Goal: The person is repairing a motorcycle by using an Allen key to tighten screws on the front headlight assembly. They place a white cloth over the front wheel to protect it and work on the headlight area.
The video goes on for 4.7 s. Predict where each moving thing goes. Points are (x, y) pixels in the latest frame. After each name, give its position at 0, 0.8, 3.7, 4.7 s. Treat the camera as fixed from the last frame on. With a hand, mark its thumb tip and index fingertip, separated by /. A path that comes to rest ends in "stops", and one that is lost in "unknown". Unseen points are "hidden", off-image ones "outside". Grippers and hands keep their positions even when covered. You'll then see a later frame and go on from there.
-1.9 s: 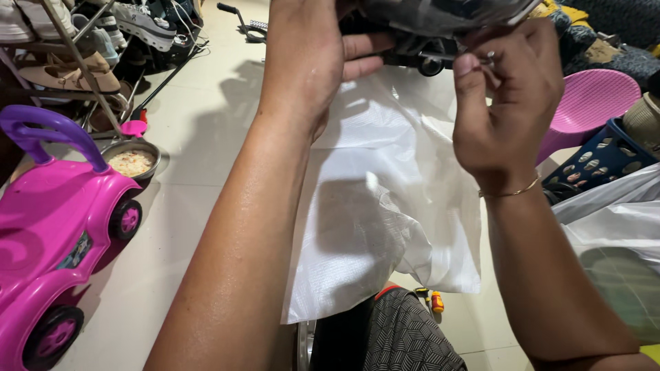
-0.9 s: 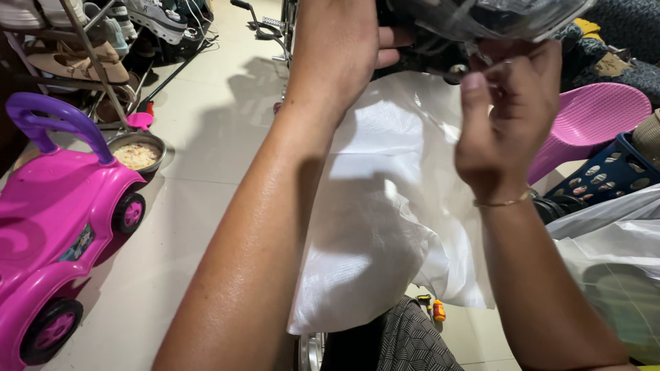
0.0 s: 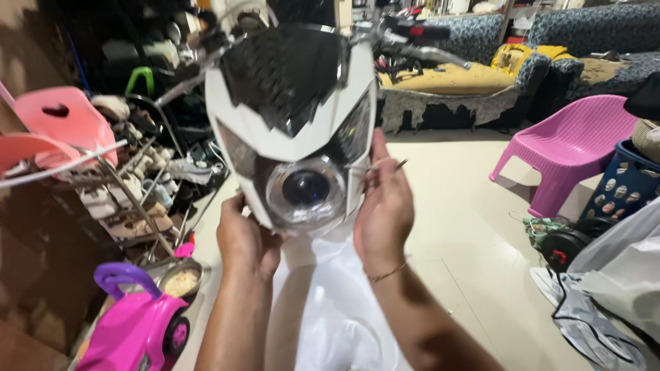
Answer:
silver Allen key: (384, 166) (374, 174) (322, 215) (297, 234)
motorcycle headlight assembly with white cowl: (299, 139) (296, 134) (280, 193) (280, 193)
right hand: (397, 157)/(377, 151) (387, 165)/(367, 168) (335, 215)/(341, 225) (301, 230)/(319, 241)

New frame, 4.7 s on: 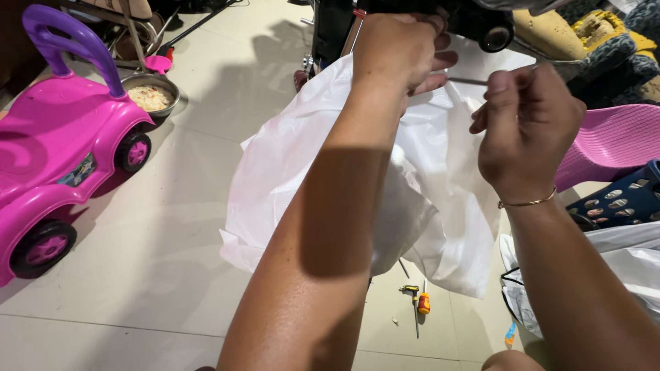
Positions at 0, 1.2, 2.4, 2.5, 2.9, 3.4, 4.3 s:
silver Allen key: (474, 81) (490, 32) (510, 118) (505, 121) (482, 130) (509, 136) hidden
small metal bolt with washer: hidden hidden (456, 91) (450, 97) (440, 106) (452, 110) (464, 70)
left hand: (437, 18)/(445, 27) (455, 19)/(461, 36) (451, 97)/(449, 112) (448, 105)/(445, 118) (442, 113)/(440, 124) (447, 117)/(444, 125) (459, 72)/(457, 94)
right hand: (500, 73)/(495, 103) (512, 37)/(506, 64) (526, 112)/(511, 129) (522, 117)/(509, 133) (500, 123)/(496, 133) (512, 128)/(502, 126) (450, 90)/(479, 61)

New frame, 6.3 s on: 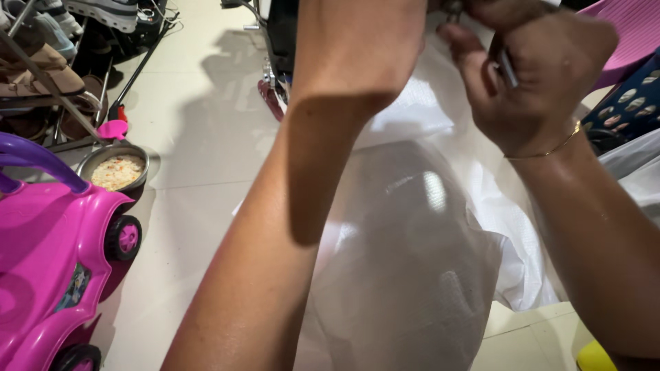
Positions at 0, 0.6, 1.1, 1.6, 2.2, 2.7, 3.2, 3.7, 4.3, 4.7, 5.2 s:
silver Allen key: (507, 68) (496, 60) (492, 54) (514, 40) (527, 28) (534, 44) (527, 60) (510, 44) (514, 62) (493, 82) (475, 104)
small metal bolt with washer: (452, 8) hidden hidden hidden hidden hidden (443, 16) (447, 8) (439, 46) (440, 52) hidden
right hand: (462, 32)/(474, 26) (464, 19)/(462, 10) (476, 34)/(459, 15) (463, 15)/(465, 40) (458, 8)/(459, 40) (467, 18)/(483, 44) (454, 32)/(454, 38) (445, 24)/(455, 33) (467, 68)/(462, 74) (458, 68)/(450, 79) (480, 104)/(453, 121)

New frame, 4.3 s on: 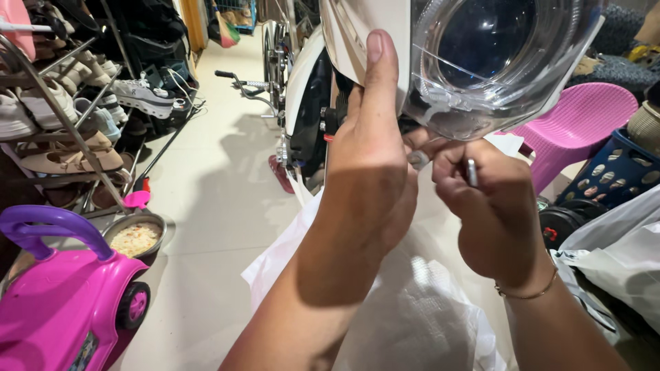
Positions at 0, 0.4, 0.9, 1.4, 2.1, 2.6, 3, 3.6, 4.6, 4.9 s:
silver Allen key: (471, 172) (459, 185) (449, 197) (434, 164) (412, 174) (436, 156) (429, 153) (427, 151) (420, 149) (440, 151)
motorcycle headlight assembly with white cowl: (474, 54) (476, 55) (486, 60) (482, 47) (476, 88) (475, 128) (477, 132) (476, 130) (468, 126) (464, 124)
left hand: (366, 38)/(400, 61) (363, 80)/(405, 79) (373, 109)/(391, 110) (397, 125)/(406, 115) (398, 120)/(406, 132) (411, 107)/(415, 139) (412, 114)/(419, 142) (413, 111)/(422, 140) (388, 108)/(416, 120) (385, 105)/(417, 113)
right hand: (439, 175)/(436, 177) (432, 175)/(428, 181) (453, 197)/(434, 209) (459, 172)/(444, 164) (419, 196)/(411, 208) (443, 174)/(421, 190) (435, 167)/(415, 184) (430, 164)/(412, 178) (425, 163)/(404, 178) (460, 176)/(443, 192)

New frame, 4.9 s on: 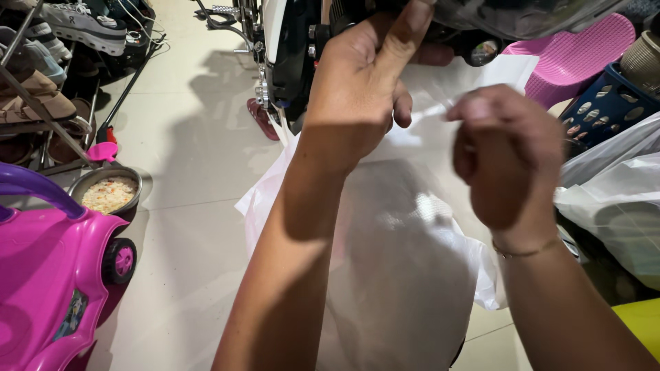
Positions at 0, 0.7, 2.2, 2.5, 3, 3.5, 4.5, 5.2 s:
silver Allen key: (462, 71) (539, 69) (509, 88) (512, 89) (466, 143) (426, 191) (524, 191) (471, 131)
small metal bolt with washer: hidden hidden hidden hidden hidden (382, 182) (463, 151) (440, 125)
motorcycle headlight assembly with white cowl: (516, 16) outside (532, 17) (539, 19) (522, 51) stops
left hand: outside/(440, 26) (430, 5)/(436, 67) (419, 25)/(432, 67) (420, 8)/(428, 50) (382, 142)/(399, 88) (374, 160)/(377, 106) (445, 157)/(460, 127) (435, 118)/(443, 95)
right hand: (482, 99)/(458, 120) (534, 93)/(502, 109) (510, 99)/(481, 114) (512, 102)/(488, 113) (466, 178)/(453, 175) (401, 187)/(400, 163) (473, 148)/(487, 141) (499, 137)/(490, 141)

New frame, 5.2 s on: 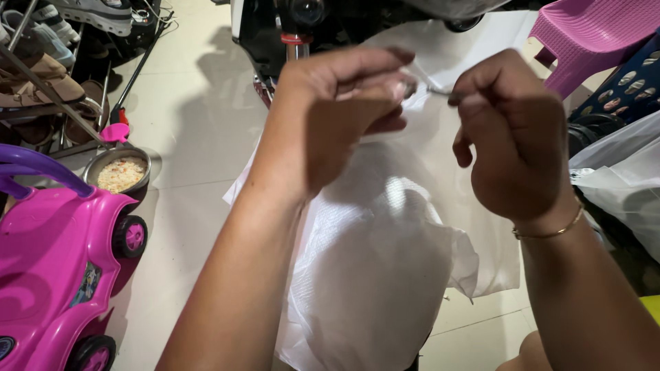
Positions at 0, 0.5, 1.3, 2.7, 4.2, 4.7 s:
silver Allen key: (441, 93) (437, 83) (406, 60) (579, 350) (405, 299) hidden
small metal bolt with washer: (408, 88) (408, 67) (407, 33) hidden hidden hidden
dark Allen key: (464, 299) (464, 299) (464, 299) (464, 299) (543, 248) (562, 246)
left hand: (400, 80)/(412, 54) (392, 62)/(405, 48) (393, 26)/(410, 25) (608, 351)/(598, 346) (401, 276)/(400, 276) (393, 255)/(390, 253)
right hand: (470, 99)/(461, 104) (453, 86)/(451, 96) (411, 79)/(409, 95) (471, 214)/(472, 212) (426, 254)/(425, 258) (436, 261)/(435, 264)

